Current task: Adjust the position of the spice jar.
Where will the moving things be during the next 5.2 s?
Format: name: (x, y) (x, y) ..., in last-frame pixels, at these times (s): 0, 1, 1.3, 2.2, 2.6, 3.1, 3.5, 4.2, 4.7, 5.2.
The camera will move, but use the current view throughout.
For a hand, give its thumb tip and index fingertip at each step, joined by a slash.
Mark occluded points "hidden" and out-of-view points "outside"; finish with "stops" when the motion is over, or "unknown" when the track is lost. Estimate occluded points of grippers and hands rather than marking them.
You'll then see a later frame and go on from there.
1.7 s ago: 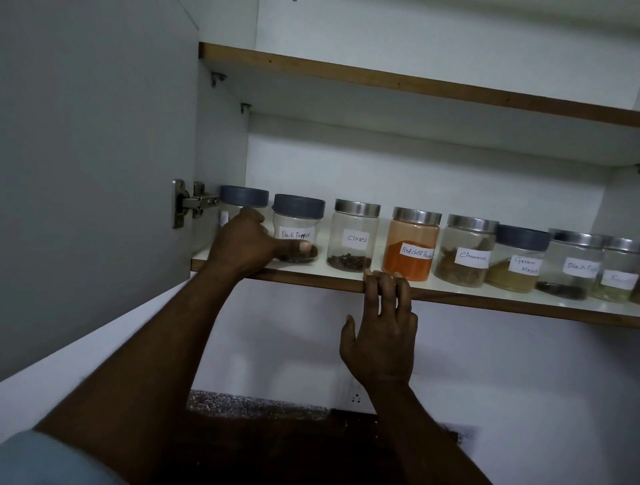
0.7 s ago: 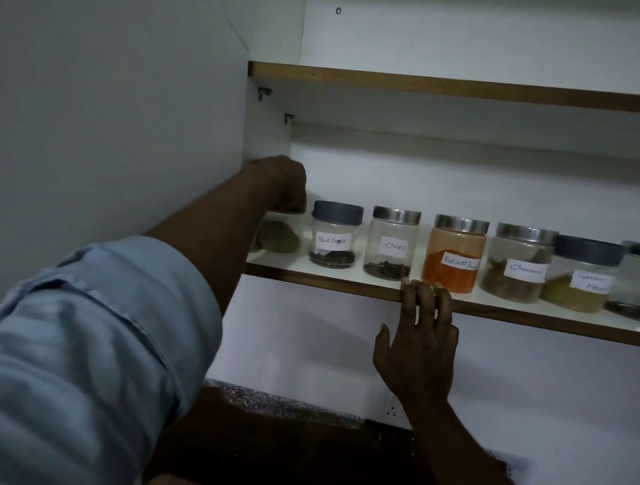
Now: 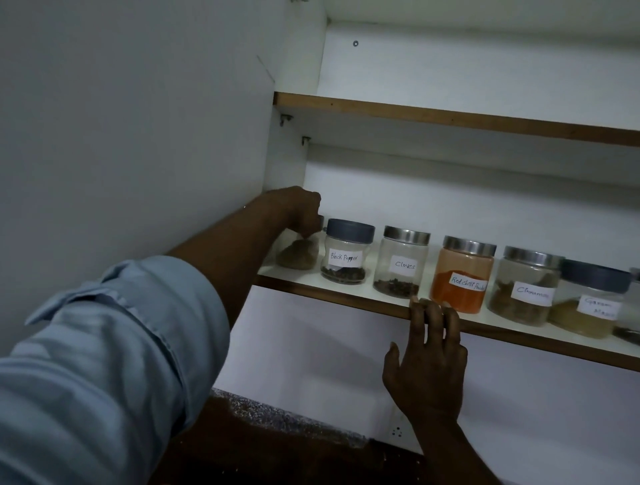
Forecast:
left hand: (308, 230)/(309, 208) (301, 226)/(302, 212) (322, 225)/(306, 210) (306, 229)/(310, 210) (308, 229)/(308, 211) (311, 227)/(312, 211) (318, 224)/(318, 210) (341, 353)/(325, 289) stops
right hand: (393, 350)/(419, 304) (392, 349)/(419, 302) (392, 349)/(419, 303) (392, 347)/(420, 302) (394, 346)/(420, 303) (392, 345)/(420, 302) (391, 346)/(420, 302) (388, 300)/(399, 283) (346, 245)/(347, 220) (354, 242)/(355, 227)

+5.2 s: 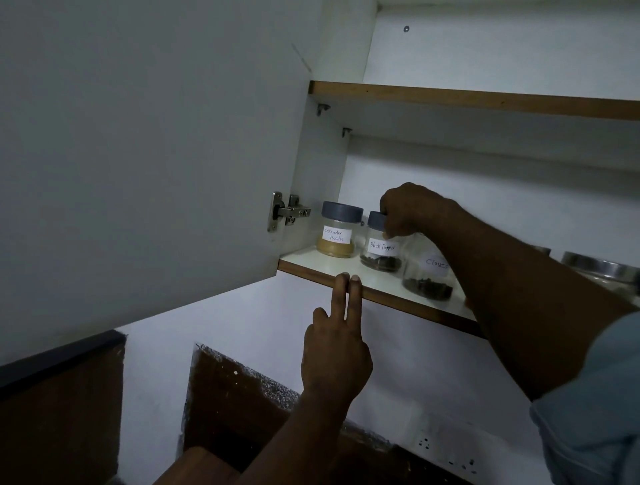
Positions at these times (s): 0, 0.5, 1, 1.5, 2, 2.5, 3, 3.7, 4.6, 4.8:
cloves jar with steel lid: (431, 268) (431, 268) (432, 261) (424, 254) stops
red chilli powder jar: (493, 282) (493, 282) (493, 282) (493, 282) (493, 282) (526, 286) (496, 272) (479, 264) stops
cinnamon jar with steel lid: (600, 274) (600, 274) (600, 274) (600, 274) (600, 274) (600, 274) (600, 274) (600, 274) (596, 300) (574, 289)
left hand: (363, 345)/(346, 278) (362, 351)/(347, 279) (390, 346)/(370, 282) (407, 359)/(395, 288) (410, 359)/(395, 288) (454, 361)/(433, 294) (475, 371)/(463, 310) (470, 374)/(460, 312) (562, 410)/(545, 331) (549, 409)/(545, 335)
right hand: (387, 237)/(389, 221) (382, 234)/(390, 222) (416, 249)/(428, 217) (430, 263)/(430, 222) (428, 259)/(428, 222) (498, 270)/(503, 224) (493, 277)/(497, 243) (483, 271)/(488, 242) (586, 299)/(575, 258) (565, 293)/(566, 261)

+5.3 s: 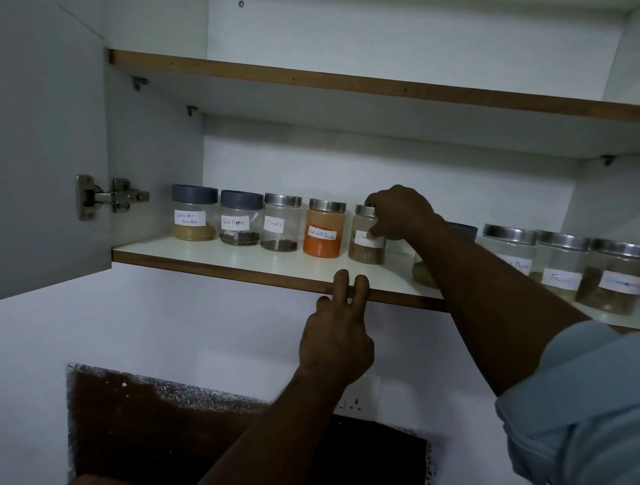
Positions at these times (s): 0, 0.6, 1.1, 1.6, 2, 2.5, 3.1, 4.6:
garam masala jar with grey lid: (428, 268) (432, 254) (443, 253) (422, 244) (417, 243) stops
black pepper jar with steel lid: (507, 249) (507, 249) (507, 249) (507, 249) (507, 249) (530, 265) (493, 257) (463, 245)
left hand: (371, 337)/(360, 279) (369, 335)/(359, 276) (408, 305)/(377, 294) (430, 277)/(401, 278) (428, 276)/(399, 276) (409, 273)/(399, 276) (471, 283)/(454, 282) (533, 293)/(520, 298)
right hand: (369, 238)/(372, 212) (411, 236)/(422, 195) (445, 257)/(455, 235) (424, 247)/(432, 224) (422, 247)/(430, 224) (502, 248)/(508, 221) (482, 256)/(485, 224) (572, 276)/(563, 229)

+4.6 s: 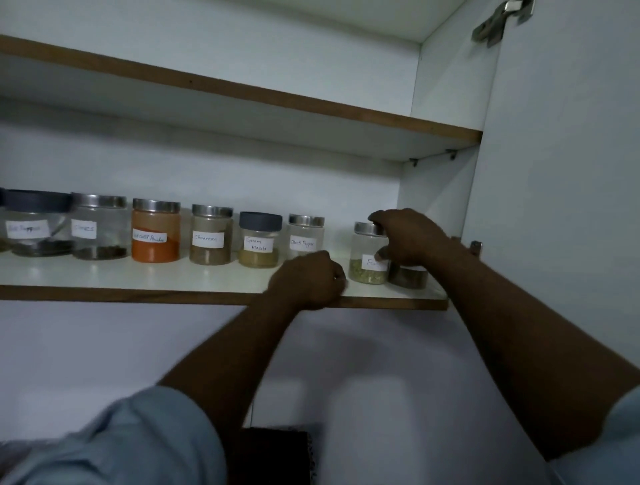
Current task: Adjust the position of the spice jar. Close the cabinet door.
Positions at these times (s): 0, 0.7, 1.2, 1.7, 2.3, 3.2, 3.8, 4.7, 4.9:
fennel jar with steel lid: (369, 254) (346, 246) stops
brown spice jar with steel lid: (408, 273) (408, 273) (409, 256) (411, 254) (395, 251) stops
wooden cabinet door with white inside and scuff mark: (565, 185) (565, 185) (565, 185) (565, 185) (565, 185) (565, 185) (565, 185) outside outside
left hand: (343, 277)/(341, 283) (348, 278)/(329, 276) (339, 283)/(329, 282) (389, 281)/(383, 285) (393, 282)/(379, 280) (386, 287)/(375, 283) outside/(508, 456) unknown
right hand: (378, 260)/(373, 220) (348, 249)/(351, 224) (386, 248)/(395, 205) (415, 256)/(416, 232) (401, 249)/(400, 230) outside outside unknown

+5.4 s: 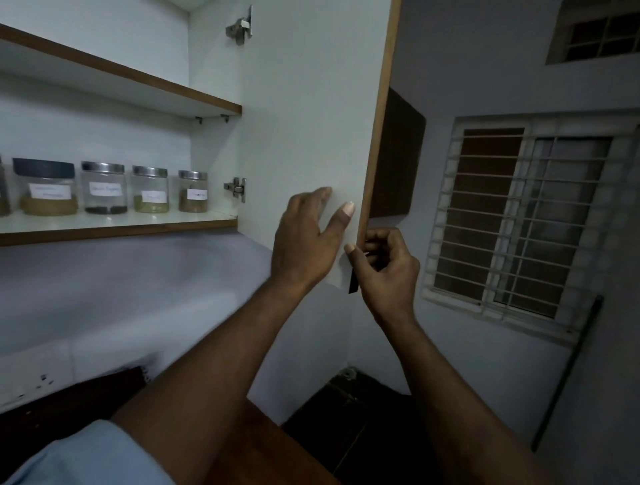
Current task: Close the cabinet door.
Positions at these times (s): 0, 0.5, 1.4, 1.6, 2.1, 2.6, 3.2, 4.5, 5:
wooden cabinet door with white inside and scuff mark: (310, 130) (291, 126) (159, 111) (149, 121) (162, 117) (171, 101) stops
left hand: (348, 203)/(327, 185) (184, 176)/(161, 157) (39, 240)/(14, 173) (33, 242)/(13, 175) (45, 269)/(23, 217) outside unknown
right hand: (351, 242)/(364, 237) (153, 249)/(189, 223) (90, 237)/(110, 208) (91, 236)/(108, 212) (101, 261)/(107, 220) outside unknown

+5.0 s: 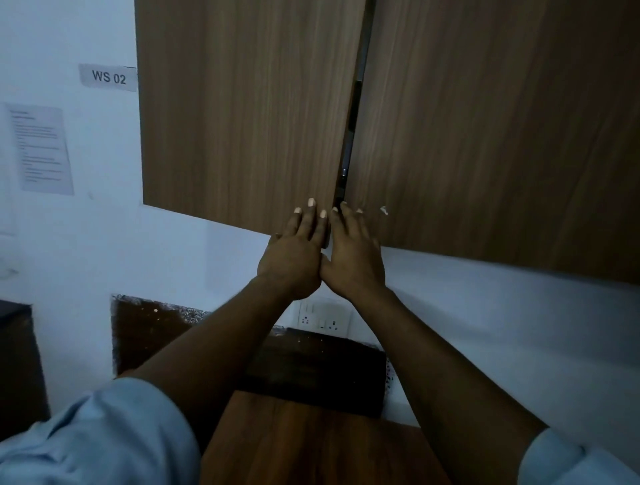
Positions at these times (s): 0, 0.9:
wooden cabinet door with white inside: (245, 115) (237, 151)
right hand: (314, 251)/(335, 206) (330, 254)/(349, 215)

